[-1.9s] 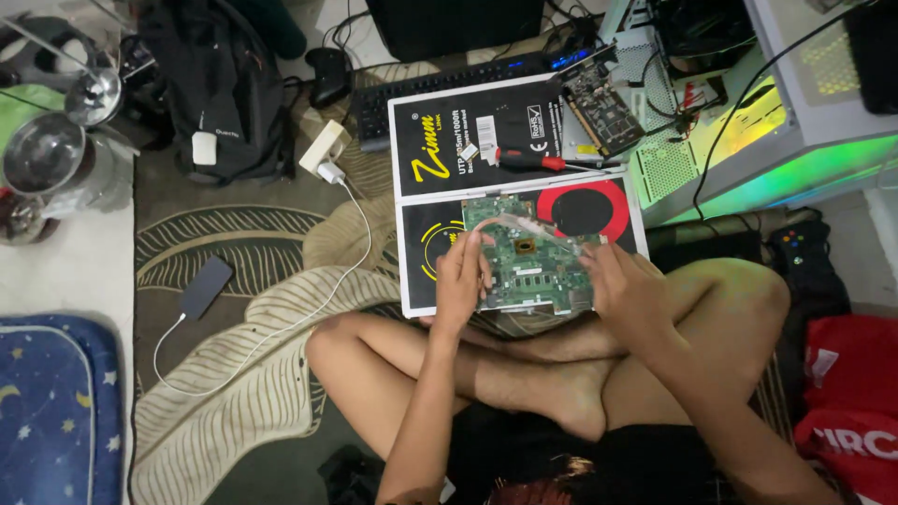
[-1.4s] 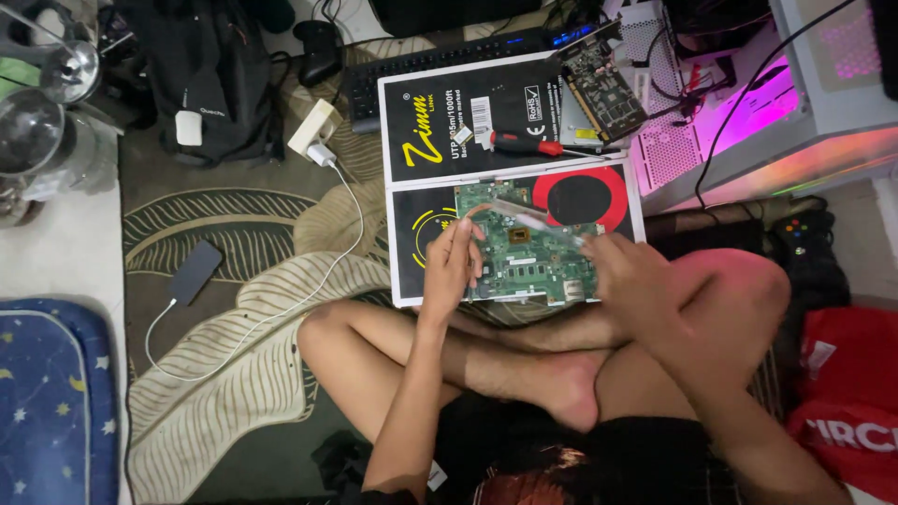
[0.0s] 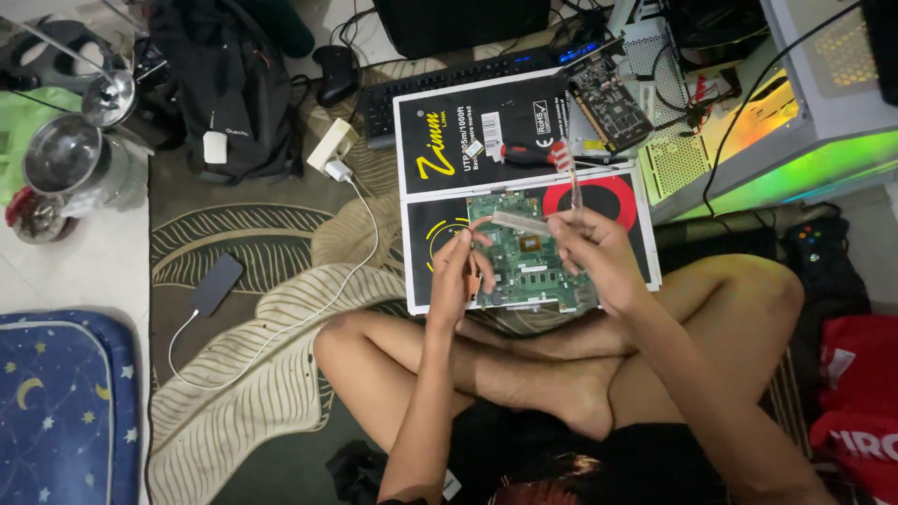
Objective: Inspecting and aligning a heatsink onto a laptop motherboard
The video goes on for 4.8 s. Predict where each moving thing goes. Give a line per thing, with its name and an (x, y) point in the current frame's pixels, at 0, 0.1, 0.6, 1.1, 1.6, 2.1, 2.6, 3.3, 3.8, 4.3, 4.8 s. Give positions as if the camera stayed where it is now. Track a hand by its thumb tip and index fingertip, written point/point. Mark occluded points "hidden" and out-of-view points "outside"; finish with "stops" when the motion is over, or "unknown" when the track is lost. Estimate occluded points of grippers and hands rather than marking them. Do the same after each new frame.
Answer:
copper heatsink with fins: (490, 220) (489, 221) (492, 225) (494, 231) (557, 308) (559, 290) (567, 301) (581, 309) (563, 291) (556, 290) (550, 283)
toothbrush with red and white bristles: (575, 191) (574, 193) (576, 198) (579, 203) (596, 247) (593, 292) (627, 258) (611, 276) (607, 293) stops
left hand: (464, 231)/(491, 240) (462, 235)/(488, 244) (466, 240)/(490, 252) (468, 242)/(493, 256) (542, 308)/(585, 308) (562, 320)/(566, 300) (568, 328)/(572, 323) (584, 328)/(576, 317) (568, 324)/(572, 319) (566, 319)/(563, 319) (556, 309)/(561, 305)
right hand: (554, 227)/(550, 221) (553, 228)/(550, 224) (557, 231)/(552, 234) (557, 234)/(553, 237) (576, 270)/(564, 264) (619, 299)/(598, 288) (639, 260)/(629, 253) (617, 264)/(608, 258) (605, 282)/(608, 283) (601, 286)/(604, 295) (602, 280)/(605, 285)

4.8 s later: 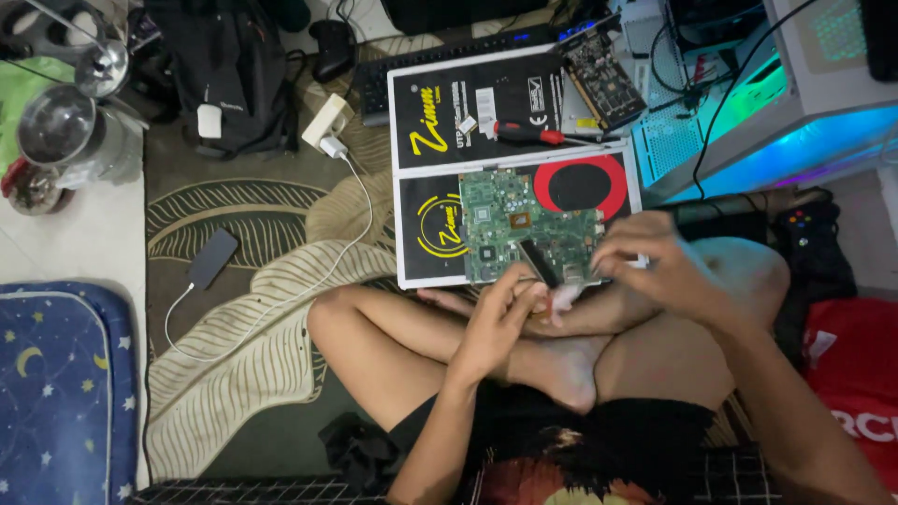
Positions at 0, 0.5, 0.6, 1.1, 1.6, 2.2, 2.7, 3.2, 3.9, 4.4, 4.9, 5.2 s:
copper heatsink with fins: (540, 267) (543, 267) (559, 282) (567, 292) (564, 291) (520, 262) (489, 254) (504, 267) (475, 253) (455, 247) (489, 255) (496, 255)
toothbrush with red and white bristles: (595, 276) (592, 270) (599, 252) (593, 245) (613, 251) (677, 274) (567, 296) (576, 276) (567, 313) (569, 308) (574, 273) (572, 268)
left hand: (546, 292)/(551, 288) (548, 296)/(549, 295) (564, 301)/(564, 299) (564, 306)/(567, 309) (550, 314)/(549, 315) (565, 321)/(538, 286) (495, 285)/(493, 270) (505, 293)/(503, 271) (481, 282)/(478, 260) (458, 275)/(452, 253) (496, 287)/(493, 265) (498, 287)/(495, 264)
right hand: (593, 264)/(596, 269) (593, 260)/(593, 261) (601, 240)/(600, 241) (595, 236)/(594, 236) (601, 257)/(596, 254) (614, 270)/(598, 277) (585, 314)/(579, 300) (597, 289)/(600, 290) (583, 326)/(590, 325) (597, 318)/(612, 336) (612, 292)/(608, 298) (604, 283)/(598, 283)

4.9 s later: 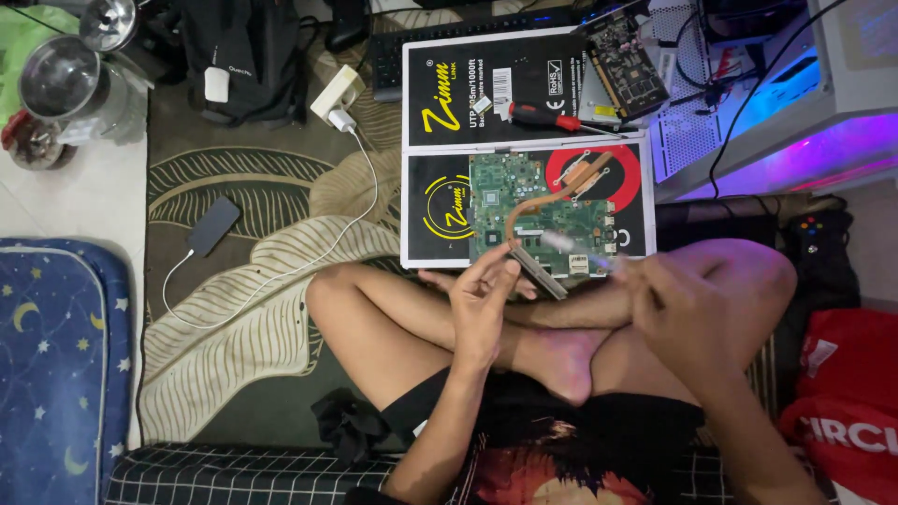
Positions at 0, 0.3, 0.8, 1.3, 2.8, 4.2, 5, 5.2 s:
copper heatsink with fins: (509, 233) (516, 233) (509, 233) (487, 237) (501, 269) (505, 287) (517, 315) (517, 315)
toothbrush with red and white bristles: (598, 258) (596, 252) (615, 265) (654, 268) (623, 310) (611, 330) (646, 317) (646, 317)
left hand: (514, 267)/(512, 244) (516, 266)/(514, 243) (516, 271)/(511, 249) (503, 277)/(494, 254) (509, 290)/(511, 267) (504, 291)/(505, 278) (523, 310)/(511, 311) (520, 311)/(512, 312)
right hand: (636, 281)/(631, 286) (628, 270)/(622, 270) (633, 288)/(624, 275) (632, 293)/(619, 274) (575, 331)/(582, 317) (580, 323)/(598, 329) (590, 319)/(598, 314) (593, 320)/(600, 318)

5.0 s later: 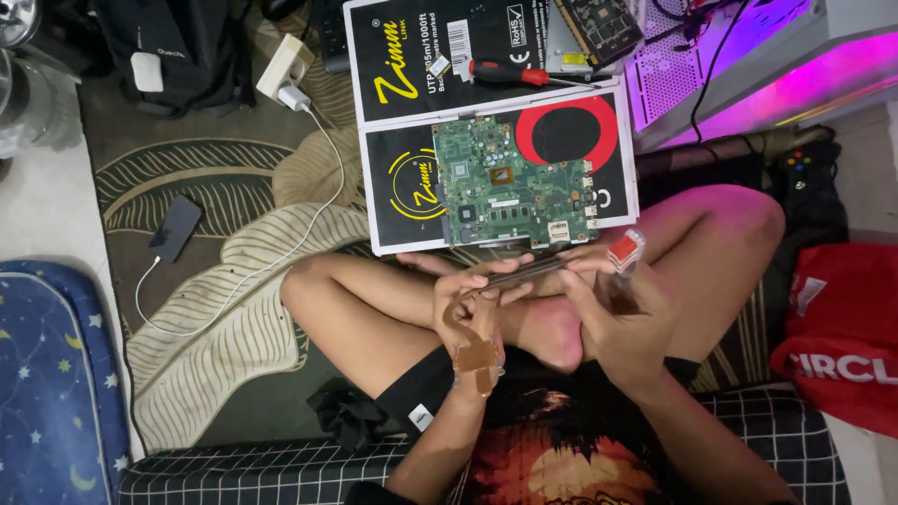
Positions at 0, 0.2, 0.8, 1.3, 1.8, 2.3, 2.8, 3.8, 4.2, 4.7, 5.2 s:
toothbrush with red and white bristles: (620, 274) (620, 274) (622, 285) (624, 306) (616, 307) (615, 312) (613, 315) (617, 314) (619, 312) (627, 314) (646, 310)
left hand: (490, 278)/(479, 281) (487, 280)/(480, 281) (493, 283)/(491, 284) (489, 281)/(478, 285) (513, 341)/(478, 272) (508, 323)/(482, 275) (486, 283)/(482, 275) (478, 266)/(493, 265) (483, 274)/(477, 269) (494, 274)/(487, 277) (487, 284)/(487, 292)
right hand: (562, 281)/(569, 275) (564, 282)/(572, 280) (572, 276)/(580, 275) (568, 271)/(581, 272) (567, 287)/(579, 285) (575, 290)/(583, 290) (577, 292)/(583, 295) (569, 290)/(582, 287) stops

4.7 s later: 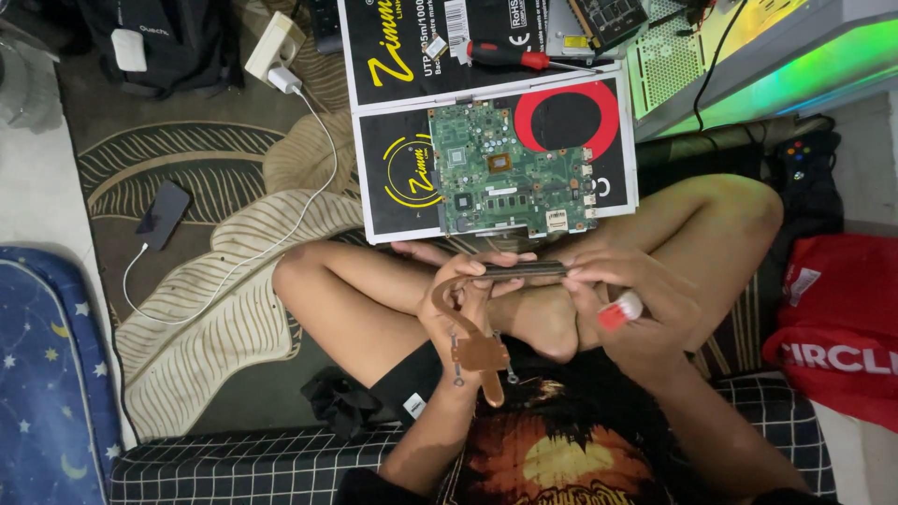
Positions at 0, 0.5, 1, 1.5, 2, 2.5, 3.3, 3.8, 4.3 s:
copper heatsink with fins: (470, 278) (473, 285) (473, 286) (470, 284) (475, 255) (476, 247) (479, 253) (478, 267) (471, 282)
toothbrush with red and white bristles: (627, 304) (646, 301) (627, 302) (629, 314) (625, 292) (600, 304) (601, 298) (605, 295) (608, 295)
left hand: (492, 262)/(484, 266) (485, 273)/(484, 281) (482, 277)/(488, 280) (481, 277)/(480, 280) (485, 256)/(485, 247) (484, 255)/(489, 239) (481, 257)/(482, 241) (483, 271)/(480, 261) (485, 279)/(489, 272)
right hand: (561, 275)/(577, 278) (564, 278)/(580, 281) (564, 275)/(578, 280) (558, 274)/(570, 279) (562, 287)/(564, 276) (554, 302)/(559, 286) (566, 286)/(568, 280) (559, 283)/(565, 275) (556, 289)/(566, 279)

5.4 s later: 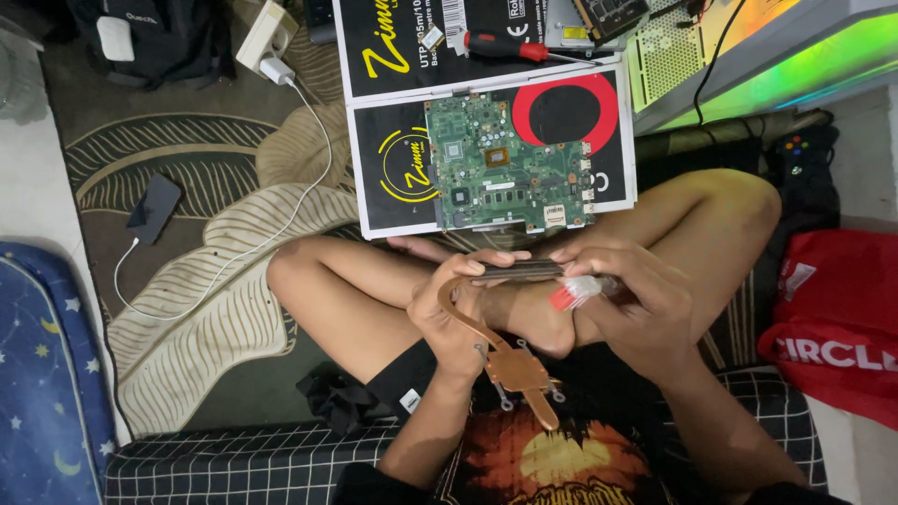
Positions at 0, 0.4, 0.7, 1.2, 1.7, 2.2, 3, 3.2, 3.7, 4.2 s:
copper heatsink with fins: (469, 278) (466, 273) (470, 262) (470, 232) (470, 236) (479, 225) (510, 224) (510, 224) (501, 264) (458, 239)
toothbrush with red and white bristles: (600, 288) (615, 298) (622, 302) (612, 286) (597, 290) (597, 263) (603, 253) (602, 253) (601, 228) (580, 218)
left hand: (487, 267)/(487, 268) (477, 258)/(471, 263) (473, 256)/(471, 257) (480, 245)/(482, 226) (480, 247)/(478, 227) (485, 241)/(488, 218) (507, 248)/(520, 226) (506, 248)/(519, 228) (498, 256)/(497, 240) (465, 242)/(460, 230)
right hand: (557, 277)/(566, 273) (554, 275)/(566, 274) (551, 278)/(562, 275) (555, 278)/(558, 268) (564, 282)/(560, 270) (555, 266)/(558, 256) (552, 260)/(550, 251) (552, 260)/(550, 249) (567, 258)/(564, 238) (603, 238)/(598, 214)

